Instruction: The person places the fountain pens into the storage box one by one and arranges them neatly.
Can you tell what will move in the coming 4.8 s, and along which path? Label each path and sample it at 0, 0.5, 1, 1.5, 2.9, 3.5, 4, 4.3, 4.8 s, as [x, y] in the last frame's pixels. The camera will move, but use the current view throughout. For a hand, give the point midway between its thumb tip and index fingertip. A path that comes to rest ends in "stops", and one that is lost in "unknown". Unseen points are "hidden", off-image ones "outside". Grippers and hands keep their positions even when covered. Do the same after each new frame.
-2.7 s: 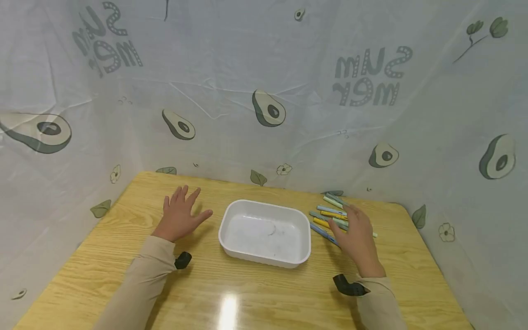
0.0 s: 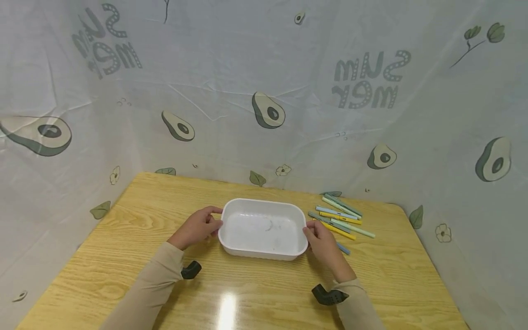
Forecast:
blue fountain pen: [342, 247] [342, 247] [326, 234] [327, 235] [326, 247] [326, 249] [330, 239] [330, 236] [333, 230]
right hand: [309, 227] [331, 227] [333, 237] [331, 238] [327, 241] [330, 245] [331, 223] [333, 217] [338, 213]

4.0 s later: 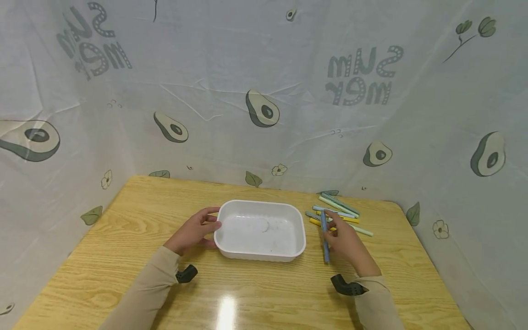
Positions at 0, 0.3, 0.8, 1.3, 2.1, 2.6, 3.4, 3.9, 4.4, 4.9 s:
blue fountain pen: [325, 237] [325, 234] [328, 227] [330, 224] [325, 222] [317, 218] [270, 221] [246, 226] [238, 229] [236, 232]
right hand: [328, 222] [330, 216] [335, 211] [336, 210] [332, 207] [325, 201] [278, 204] [253, 212] [243, 218] [242, 225]

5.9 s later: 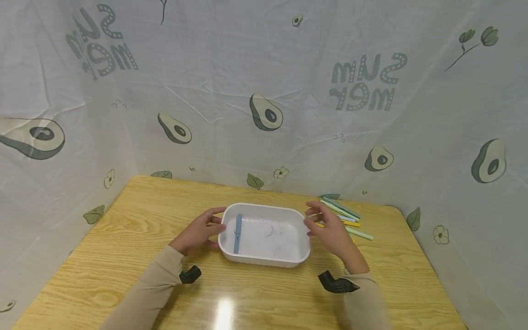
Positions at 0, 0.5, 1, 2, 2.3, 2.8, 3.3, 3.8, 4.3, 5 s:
yellow fountain pen: [324, 230] [324, 230] [328, 229] [328, 232] [326, 236] [326, 239] [326, 239] [323, 237] [332, 239] [332, 243]
right hand: [309, 212] [328, 221] [338, 231] [337, 236] [334, 236] [330, 242] [328, 241] [325, 234] [334, 241] [331, 244]

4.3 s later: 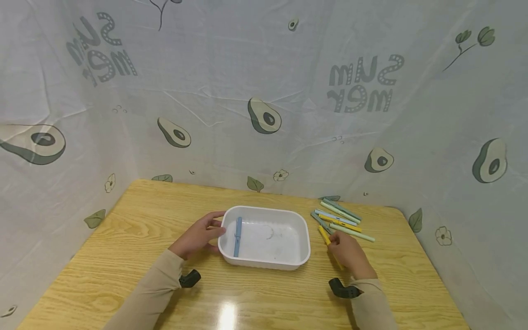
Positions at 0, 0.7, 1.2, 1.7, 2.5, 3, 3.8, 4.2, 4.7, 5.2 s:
yellow fountain pen: [328, 241] [326, 242] [328, 235] [328, 225] [329, 224] [329, 224] [329, 226] [329, 225] [328, 223] [323, 223]
right hand: [335, 243] [331, 246] [333, 238] [331, 221] [336, 209] [335, 210] [337, 210] [337, 209] [337, 208] [332, 207]

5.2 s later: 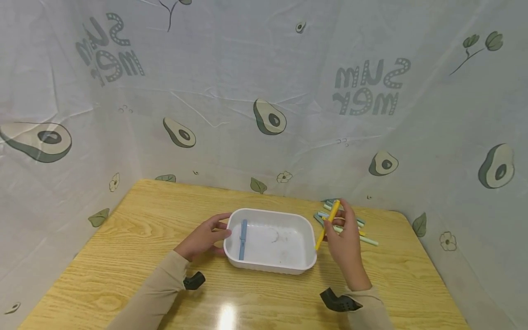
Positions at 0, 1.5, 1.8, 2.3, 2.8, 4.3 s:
yellow fountain pen: [328, 225] [259, 240] [257, 239] [252, 241] [255, 241] [249, 241]
right hand: [336, 209] [264, 226] [262, 227] [257, 229] [260, 231] [300, 219]

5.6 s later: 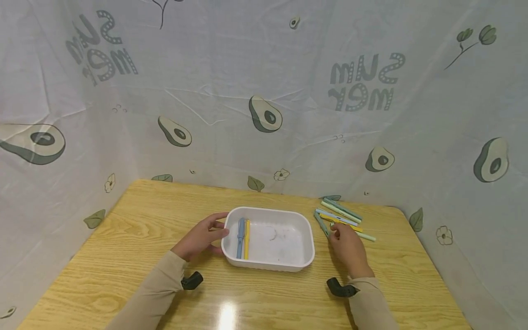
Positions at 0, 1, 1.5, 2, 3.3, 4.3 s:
gray-green fountain pen: [327, 231] [325, 236] [325, 250] [325, 250] [323, 253] [323, 235]
right hand: [336, 233] [331, 233] [329, 245] [327, 241] [326, 248] [328, 216]

